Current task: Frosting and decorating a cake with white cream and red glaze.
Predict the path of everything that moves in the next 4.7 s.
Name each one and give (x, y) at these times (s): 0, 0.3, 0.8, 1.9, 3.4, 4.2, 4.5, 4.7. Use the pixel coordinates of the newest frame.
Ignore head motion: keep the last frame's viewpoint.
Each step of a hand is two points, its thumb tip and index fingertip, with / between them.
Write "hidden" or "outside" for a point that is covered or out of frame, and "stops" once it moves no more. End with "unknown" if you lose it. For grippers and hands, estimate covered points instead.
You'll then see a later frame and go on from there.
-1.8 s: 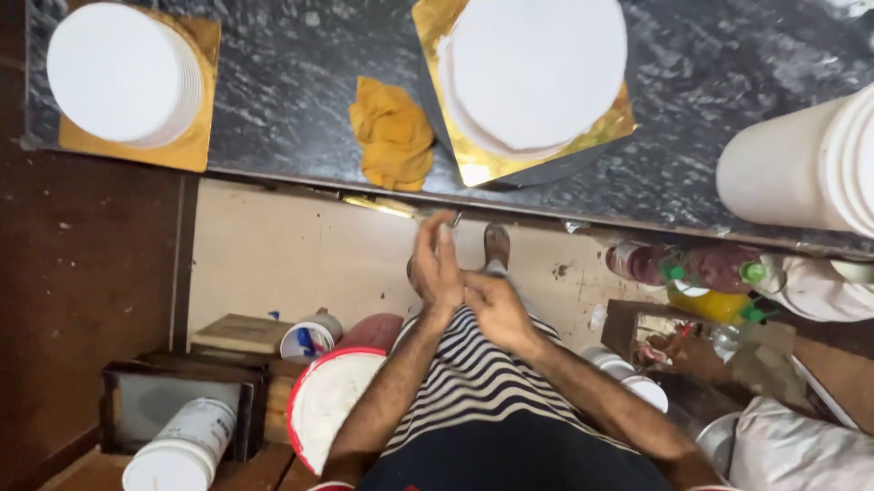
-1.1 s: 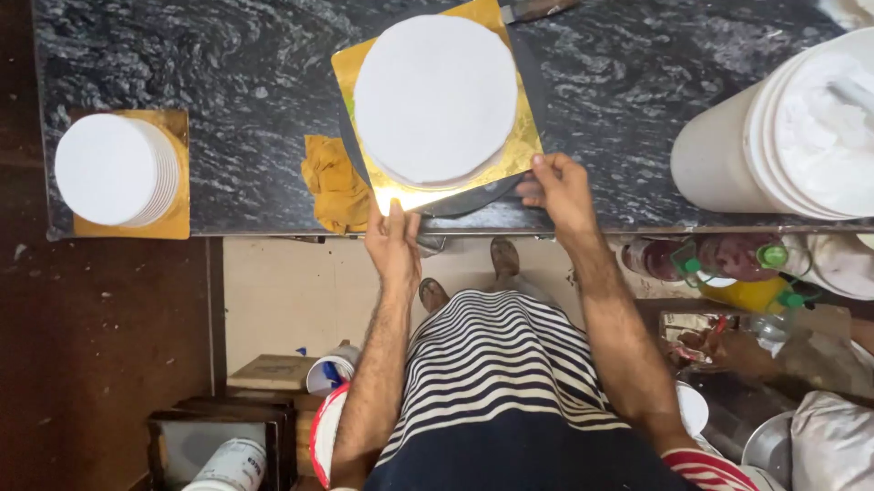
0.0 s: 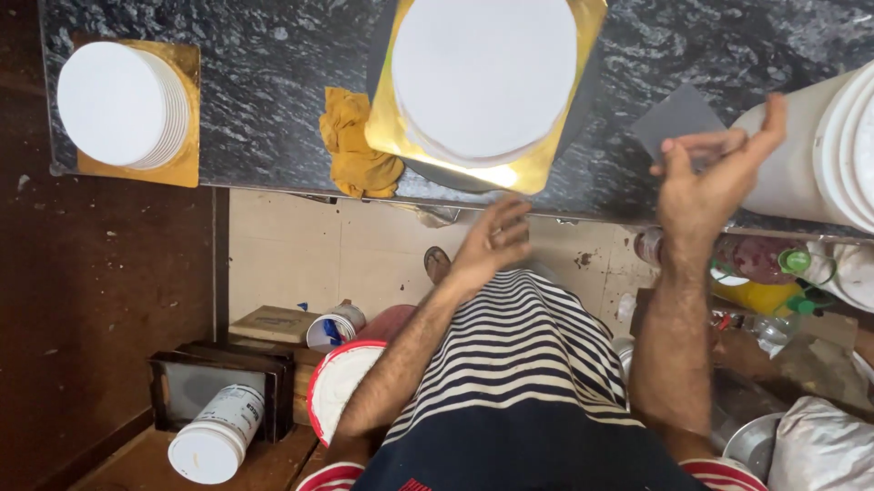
clear plastic scraper: (679, 128) (632, 131) (590, 124) (590, 116) stops
left hand: (516, 241)/(500, 193) (466, 227)/(453, 187) (484, 262)/(496, 202) (444, 235)/(412, 179) (415, 215)/(385, 158) (452, 249)/(451, 190) (428, 227)/(406, 172) (470, 259)/(472, 196)
right hand: (673, 137)/(738, 94) (641, 154)/(633, 135) (592, 151)/(579, 128) (587, 145)/(580, 120) stops

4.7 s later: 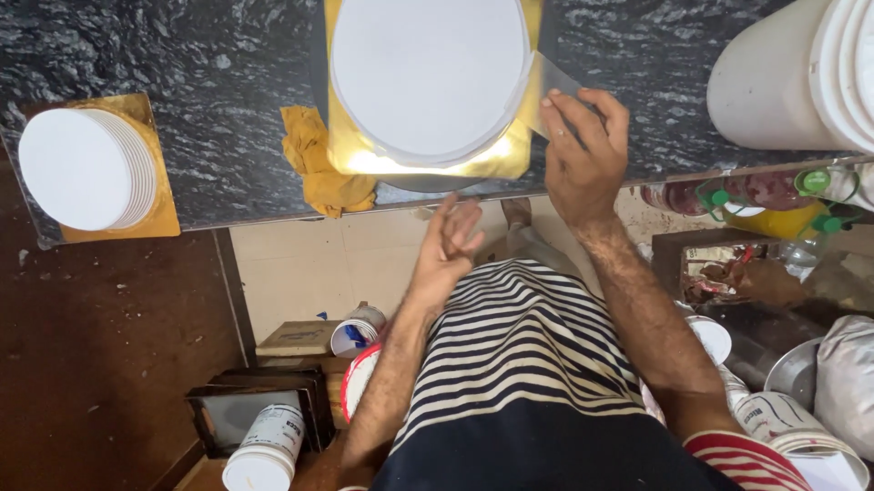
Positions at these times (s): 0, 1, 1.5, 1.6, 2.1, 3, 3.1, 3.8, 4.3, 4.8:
clear plastic scraper: (550, 95) (540, 106) (531, 105) (529, 105) (530, 108) (525, 103) (528, 102) (527, 114) (518, 153) (858, 140)
large white cake on gold board: (429, 71) (428, 68) (428, 65) (426, 65) (429, 68) (426, 69) (427, 68) (422, 65) (418, 57) (435, 53)
left hand: (463, 262)/(453, 196) (456, 256)/(444, 191) (464, 263)/(458, 197) (451, 256)/(439, 191) (456, 262)/(456, 199) (471, 261)/(470, 192) (461, 255)/(459, 194) (395, 215)/(360, 170) (382, 219)/(358, 176) (372, 228)/(363, 182)
right hand: (558, 131)/(543, 104) (552, 138)/(540, 108) (544, 136)/(533, 107) (543, 136)/(534, 107) (548, 138)/(539, 108) (549, 139)/(540, 109) (552, 139)/(543, 108) (550, 139)/(543, 115) (566, 169)/(562, 153) (861, 195)/(870, 159)

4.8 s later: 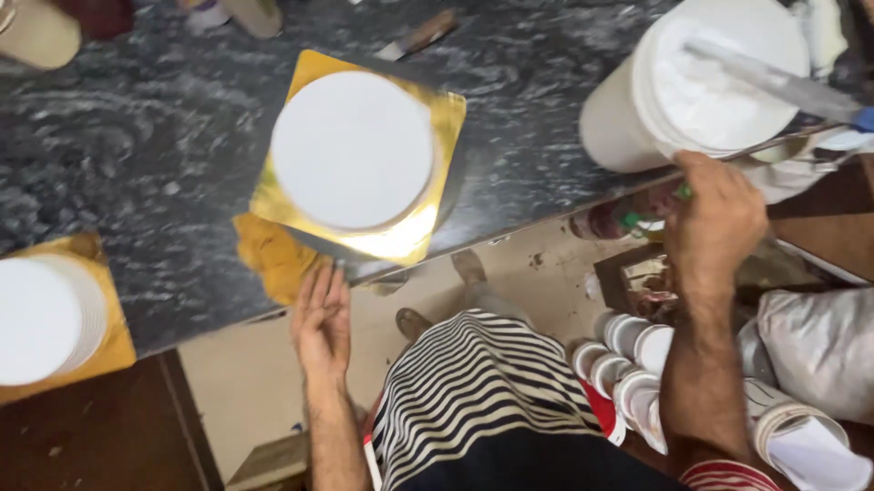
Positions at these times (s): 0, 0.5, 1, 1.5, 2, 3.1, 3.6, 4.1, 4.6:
yellow cloth: (276, 256) (276, 256) (276, 256) (276, 256) (275, 257) (324, 238) stops
clear plastic scraper: (672, 150) (496, 157) stops
large white cake on gold board: (354, 151) (367, 166) (364, 169) (361, 157) (358, 146) (357, 158) (353, 156) (353, 159) (358, 151)
triangular icing comb: hidden outside outside (527, 123) (549, 212) (449, 166) (444, 163) (451, 170) (672, 147)
left hand: (328, 309)/(312, 270) (332, 314)/(306, 281) (358, 309)/(330, 283) (325, 292)/(303, 250) (280, 247)/(229, 232) (424, 308)/(400, 255) (395, 295)/(359, 253) (379, 303)/(355, 261) (401, 314)/(387, 263)
right hand: (681, 185)/(673, 159) (424, 17)/(424, 4) outside (551, 129)/(545, 121) (561, 237)/(549, 224) (464, 197)/(466, 177) (460, 197)/(461, 175) (472, 207)/(471, 192) (695, 178)/(692, 155)

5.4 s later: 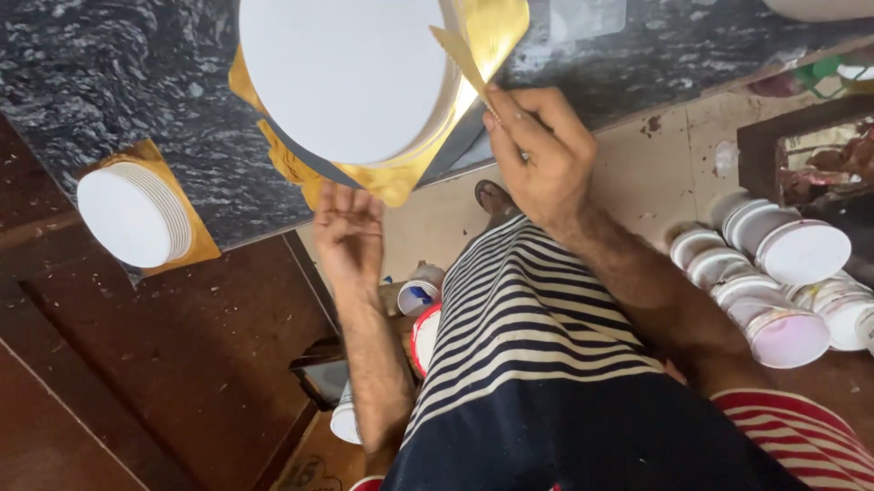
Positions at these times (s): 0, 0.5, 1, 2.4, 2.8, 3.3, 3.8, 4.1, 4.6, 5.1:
triangular icing comb: (463, 63) (461, 62) (459, 75) (452, 73) (455, 81) (460, 80) (453, 86) (456, 90) (463, 86) (452, 91)
left hand: (362, 220)/(339, 171) (384, 230)/(354, 182) (391, 230)/(367, 187) (438, 256)/(433, 189) (410, 241)/(378, 183) (409, 239)/(388, 193) (402, 238)/(372, 188) (409, 242)/(392, 185) (404, 238)/(377, 183) (401, 234)/(384, 199)
right hand: (491, 115)/(490, 85) (488, 121)/(488, 88) (494, 137)/(493, 105) (482, 124)/(482, 95) (488, 131)/(489, 102) (490, 133)/(492, 103) (486, 139)/(485, 109) (489, 143)/(489, 113) (493, 141)/(493, 109) (486, 143)/(485, 114)

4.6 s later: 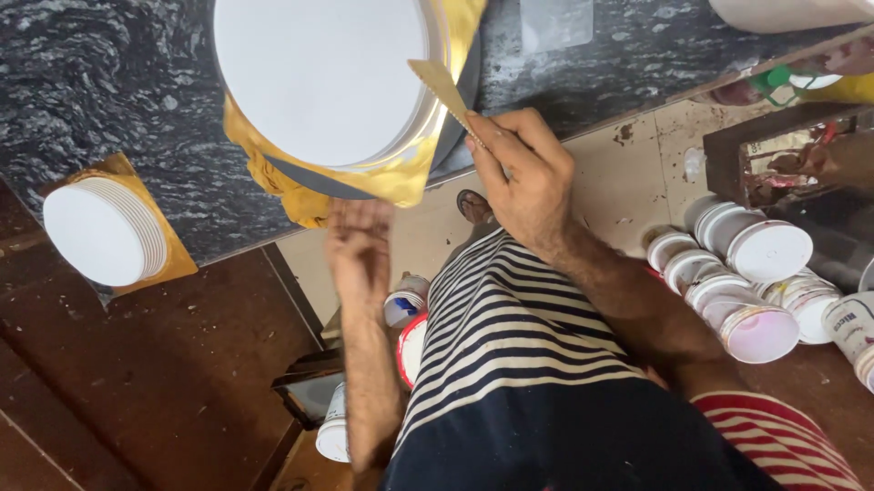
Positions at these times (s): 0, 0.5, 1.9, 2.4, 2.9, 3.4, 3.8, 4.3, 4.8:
clear plastic scraper: (557, 22) (557, 22) (557, 22) (553, 22) (471, 40) (460, 43) (463, 51) (462, 53) (486, 120)
large white cake on gold board: (322, 65) (317, 64) (325, 53) (327, 56) (335, 49) (338, 64) (340, 63) (329, 61) (335, 48)
dark round cake turntable: (358, 85) (354, 83) (344, 73) (339, 73) (347, 68) (348, 80) (347, 82) (339, 81) (347, 72)
triangular icing comb: (441, 89) (431, 93) outside stops
left hand: (387, 241)/(359, 187) (384, 238)/(367, 204) (376, 249)/(357, 203) (389, 235)/(357, 182) (359, 215)/(333, 174) (394, 238)/(369, 185) (428, 244)/(408, 181) (415, 248)/(401, 181) (433, 247)/(430, 194)
right hand: (471, 140)/(471, 110) (465, 143)/(463, 114) (555, 21)/outside (582, 50)/outside (512, 18)/(512, 11) (495, 24)/(500, 23) (496, 33)/(500, 32) (494, 39)/(498, 36) (513, 110)/(520, 104)

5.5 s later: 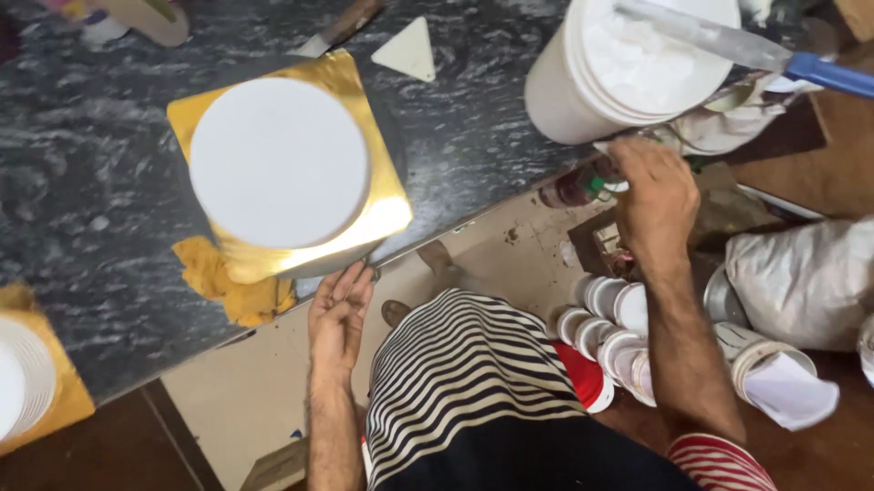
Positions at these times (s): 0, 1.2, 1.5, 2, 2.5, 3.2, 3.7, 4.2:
yellow cloth: (229, 284) (366, 317) (359, 324) (355, 322) (410, 301) (427, 255) (426, 234) (424, 236)
clear plastic scraper: (612, 147) (408, 282) (374, 304) (512, 177) (420, 19) stops
blue-handled palette knife: (758, 52) (758, 52) (758, 52) (758, 52) (758, 52) (712, 86) (791, 190) (722, 98)
left hand: (353, 303)/(343, 268) (329, 293)/(334, 288) (324, 318)/(329, 303) (306, 319)/(341, 295) (376, 290)/(393, 270) (417, 238)/(393, 227) (419, 220)/(406, 205) (416, 225)/(403, 220)
right hand: (638, 173)/(617, 142) (369, 319)/(371, 313) (367, 313)/(369, 310) (511, 198)/(498, 196) (794, 75)/(848, 4) (723, 135)/(712, 92) (832, 262)/(809, 216) (753, 120)/(734, 141)

